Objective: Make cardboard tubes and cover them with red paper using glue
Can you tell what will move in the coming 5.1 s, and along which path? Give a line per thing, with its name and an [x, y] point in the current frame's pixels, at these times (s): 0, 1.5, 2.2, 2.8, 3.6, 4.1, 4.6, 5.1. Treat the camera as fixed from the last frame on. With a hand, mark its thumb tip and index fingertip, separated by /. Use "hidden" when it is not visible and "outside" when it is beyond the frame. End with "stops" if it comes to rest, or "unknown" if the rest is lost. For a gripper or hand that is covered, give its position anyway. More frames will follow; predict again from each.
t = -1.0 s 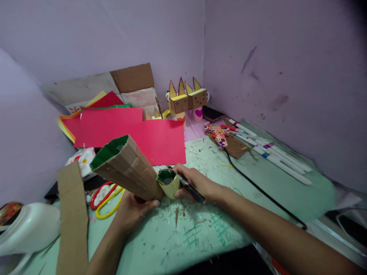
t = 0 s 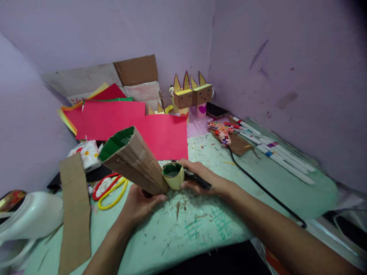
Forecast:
long brown cardboard tube: [136, 163] [139, 163] [139, 164] [141, 164] [135, 165] [138, 166] [145, 166] [144, 162]
short yellow tube: [173, 176] [173, 176] [173, 175] [174, 176] [188, 132] [183, 135] stops
black pen: [195, 178] [194, 178] [194, 178] [194, 178] [193, 138] [193, 147] [185, 173] [185, 173]
left hand: [167, 196]/[162, 191] [168, 195]/[164, 189] [167, 195]/[163, 191] [168, 195]/[164, 189] [144, 180]/[153, 176] [146, 179]/[154, 174] [151, 183]/[159, 177] [156, 183]/[165, 172]
right hand: [184, 185]/[175, 174] [183, 186]/[175, 174] [183, 186]/[175, 175] [182, 185]/[174, 174] [190, 137]/[192, 130] [194, 146]/[187, 141] unknown

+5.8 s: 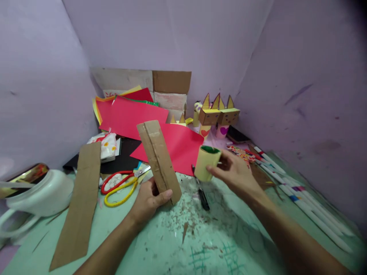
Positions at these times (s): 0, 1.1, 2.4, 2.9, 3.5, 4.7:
long brown cardboard tube: [159, 161] [163, 162] [154, 159] [157, 161] [159, 162] [151, 166]
short yellow tube: [206, 163] [190, 190] [189, 188] [191, 193] [192, 189] [210, 144]
left hand: [174, 191]/[172, 179] [176, 204]/[172, 195] [176, 201]/[172, 199] [178, 202]/[173, 197] [178, 204]/[175, 201] [168, 189]/[170, 184]
right hand: [208, 167]/[204, 153] [186, 204]/[187, 183] [185, 211]/[186, 187] [194, 210]/[181, 175] [190, 206]/[186, 192] [207, 146]/[212, 143]

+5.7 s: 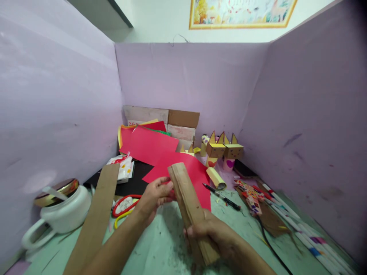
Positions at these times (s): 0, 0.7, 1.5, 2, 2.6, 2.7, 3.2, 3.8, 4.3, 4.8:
long brown cardboard tube: [191, 210] [176, 221] [182, 203] [183, 202] [184, 202] [184, 203] [184, 203] [184, 203] [183, 202] [185, 205]
left hand: [177, 186]/[176, 185] [165, 180]/[171, 179] [178, 190]/[181, 181] [187, 199]/[183, 190] [189, 201]/[182, 191] [189, 201]/[182, 191] [189, 201]/[183, 191] [192, 204]/[184, 194] [192, 205]/[184, 193] [165, 177]/[165, 174]
right hand: [189, 233]/[186, 220] [177, 263]/[174, 242] [184, 239]/[182, 220] [184, 237]/[182, 219] [185, 236]/[181, 221] [185, 236]/[181, 222] [185, 237]/[182, 221] [185, 236]/[181, 223] [185, 237]/[181, 225] [187, 237]/[185, 222]

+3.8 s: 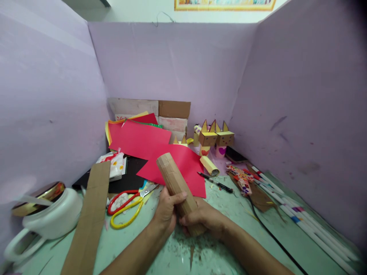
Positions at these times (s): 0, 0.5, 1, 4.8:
long brown cardboard tube: [180, 192] [179, 192] [181, 194] [195, 179]
scissors with red and yellow handles: [128, 206] [128, 206] [128, 206] [177, 202]
left hand: [187, 193]/[180, 184] [188, 194]/[180, 183] [159, 169]/[159, 167] [178, 214]/[184, 200]
right hand: [182, 224]/[178, 212] [183, 225]/[178, 214] [185, 224]/[182, 211] [202, 191]/[201, 195]

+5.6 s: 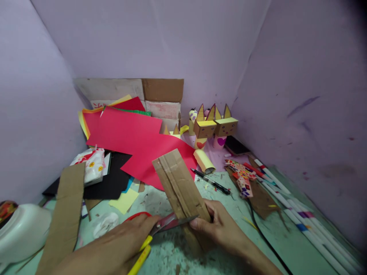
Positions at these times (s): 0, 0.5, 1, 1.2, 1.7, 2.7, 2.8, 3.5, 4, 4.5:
long brown cardboard tube: [183, 196] [192, 189] [189, 189] [187, 190] [187, 190] [186, 187] [186, 187] [188, 189] [188, 190] [187, 192]
scissors with red and yellow handles: [159, 224] [161, 223] [162, 228] [163, 230] [163, 232] [163, 228] [163, 227] [163, 227] [164, 228] [164, 231]
right hand: [190, 223]/[183, 217] [195, 218]/[190, 209] [191, 224]/[186, 215] [191, 227]/[186, 217] [190, 227]/[187, 218] [192, 227]/[183, 212] [192, 226]/[183, 212] [192, 224]/[184, 209] [192, 224]/[187, 214] [192, 225]/[188, 218]

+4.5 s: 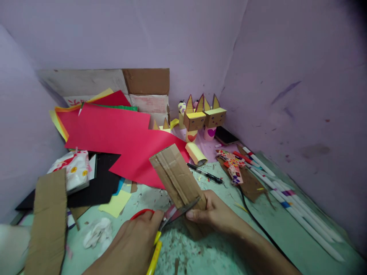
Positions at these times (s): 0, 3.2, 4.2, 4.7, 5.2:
long brown cardboard tube: [180, 188] [171, 204] [162, 207] [163, 209] [184, 232]
scissors with red and yellow handles: [159, 229] [155, 246] [153, 247] [151, 248] [151, 243]
left hand: [153, 235]/[164, 227] [141, 259]/[156, 240] unknown
right hand: [187, 221]/[183, 214] [179, 242]/[176, 234] [176, 251]/[178, 244] [177, 249]/[179, 243] [181, 242]/[177, 236]

